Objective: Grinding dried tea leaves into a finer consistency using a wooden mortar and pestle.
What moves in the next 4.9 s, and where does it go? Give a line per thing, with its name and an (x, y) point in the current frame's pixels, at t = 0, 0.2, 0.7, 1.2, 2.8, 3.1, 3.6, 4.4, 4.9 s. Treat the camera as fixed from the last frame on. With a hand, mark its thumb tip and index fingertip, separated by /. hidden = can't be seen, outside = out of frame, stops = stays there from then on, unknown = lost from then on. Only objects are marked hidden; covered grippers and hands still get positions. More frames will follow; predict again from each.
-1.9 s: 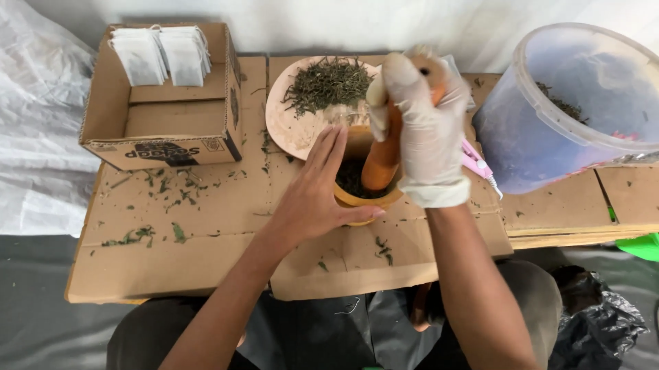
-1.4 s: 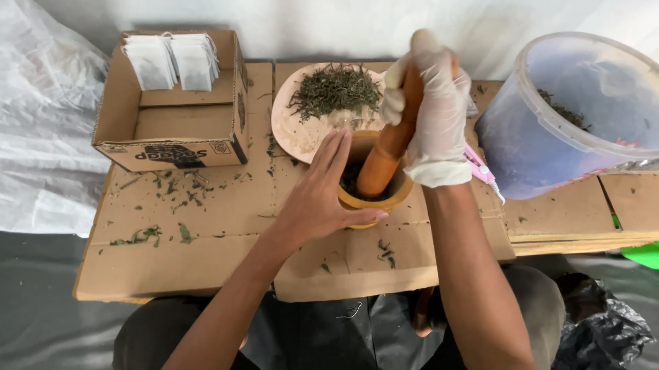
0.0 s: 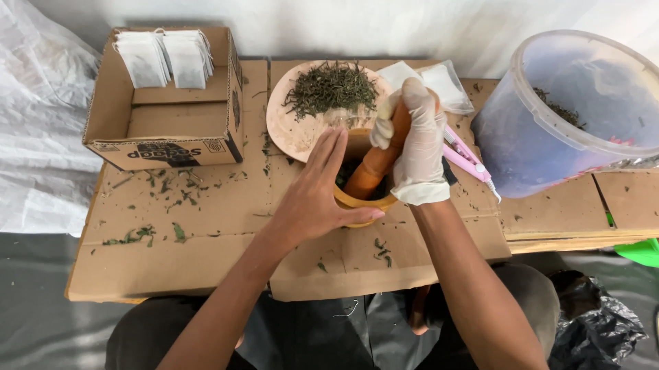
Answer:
wooden pestle: (387, 149) (412, 137) (407, 145) (384, 151) (355, 154) (383, 154) (346, 178) (372, 143) (398, 144)
left hand: (380, 215)/(345, 130) (381, 215)/(346, 128) (381, 213)/(347, 127) (381, 214)/(346, 130) (381, 212)/(348, 134) (381, 213)/(347, 131) (368, 215)/(350, 155) (380, 215)/(345, 131) (381, 214)/(346, 131)
right hand: (408, 81)/(386, 118) (479, 47)/(436, 88) (462, 63)/(426, 107) (395, 97)/(378, 138) (327, 139)/(332, 133) (354, 142)/(363, 141) (295, 185)/(304, 167) (349, 83)/(357, 106) (405, 87)/(397, 113)

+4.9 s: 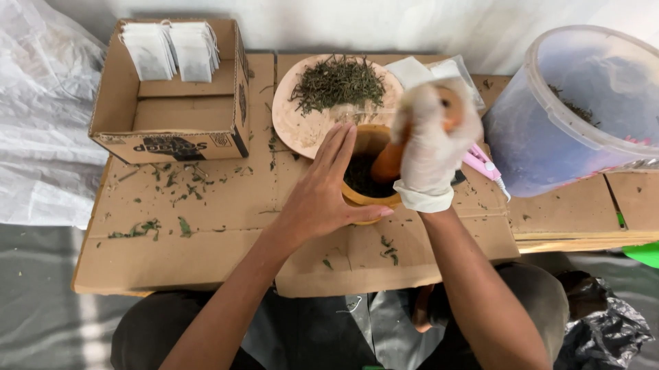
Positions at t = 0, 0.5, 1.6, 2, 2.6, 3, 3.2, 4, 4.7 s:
wooden pestle: (409, 141) (406, 130) (398, 136) (402, 140) (394, 140) (392, 141) (403, 135) (410, 141) (405, 145)
left hand: (389, 213)/(354, 127) (389, 215)/(354, 128) (394, 229)/(376, 125) (393, 228)/(371, 130) (390, 229)/(370, 130) (391, 227)/(368, 131) (390, 227)/(368, 130) (390, 219)/(368, 123) (388, 218)/(369, 124)
right hand: (418, 82)/(408, 109) (415, 70)/(404, 95) (380, 93)/(378, 105) (404, 69)/(391, 96) (400, 68)/(388, 89) (398, 68)/(384, 94) (384, 79)/(390, 88) (396, 73)/(396, 97) (412, 80)/(395, 112)

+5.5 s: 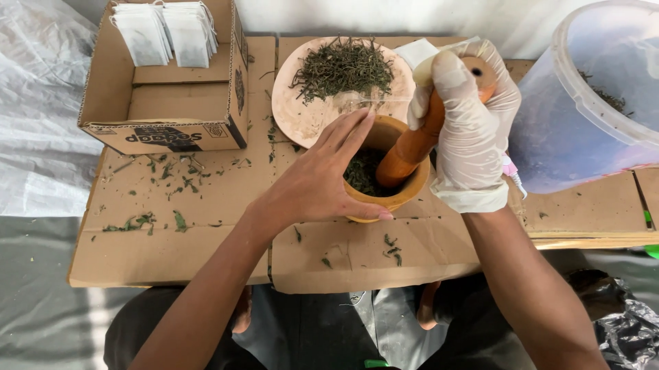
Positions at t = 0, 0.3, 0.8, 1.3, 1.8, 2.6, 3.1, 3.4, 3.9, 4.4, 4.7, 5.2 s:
wooden pestle: (424, 134) (425, 133) (409, 138) (418, 138) (406, 141) (403, 134) (408, 141) (405, 141) (405, 136) (393, 134) (378, 140) (407, 136)
right hand: (443, 54)/(433, 82) (436, 56)/(419, 82) (417, 71)/(399, 106) (444, 63)/(419, 88) (431, 67)/(399, 96) (401, 79)/(415, 86) (407, 76)/(418, 95) (364, 114)/(396, 110) (382, 85)/(410, 85) (376, 61)/(401, 99) (365, 75)/(382, 101) (408, 62)/(407, 96)

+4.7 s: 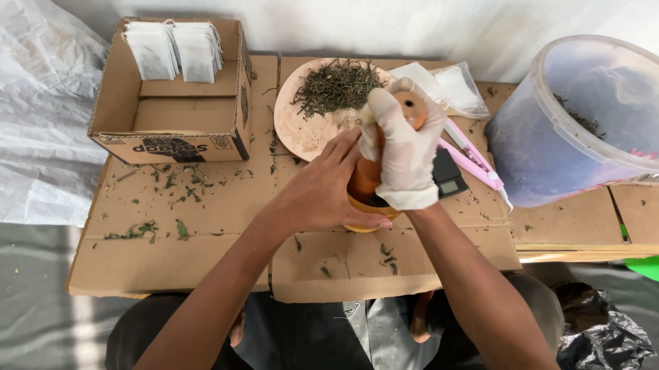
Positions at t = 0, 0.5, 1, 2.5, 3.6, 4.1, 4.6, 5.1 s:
wooden pestle: (381, 152) (407, 149) (404, 153) (391, 136) (382, 139) (385, 142) (392, 135) (390, 148)
right hand: (370, 94)/(385, 118) (409, 84)/(408, 114) (390, 96)/(410, 129) (361, 98)/(374, 117) (344, 100)/(363, 127) (352, 104)/(361, 120) (382, 76)/(394, 107) (379, 100)/(385, 124)

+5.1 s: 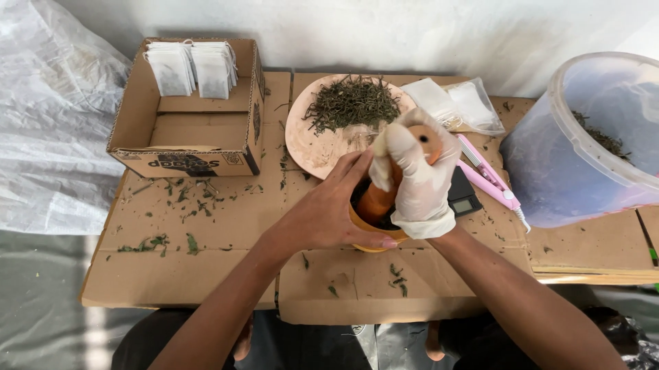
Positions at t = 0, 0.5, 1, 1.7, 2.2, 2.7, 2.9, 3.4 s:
right hand: (383, 128)/(391, 150) (396, 110)/(404, 134) (374, 134)/(391, 151) (372, 124)/(382, 146) (374, 122)/(385, 140) (375, 125)/(393, 135) (370, 127)/(383, 150) (382, 105)/(391, 128)

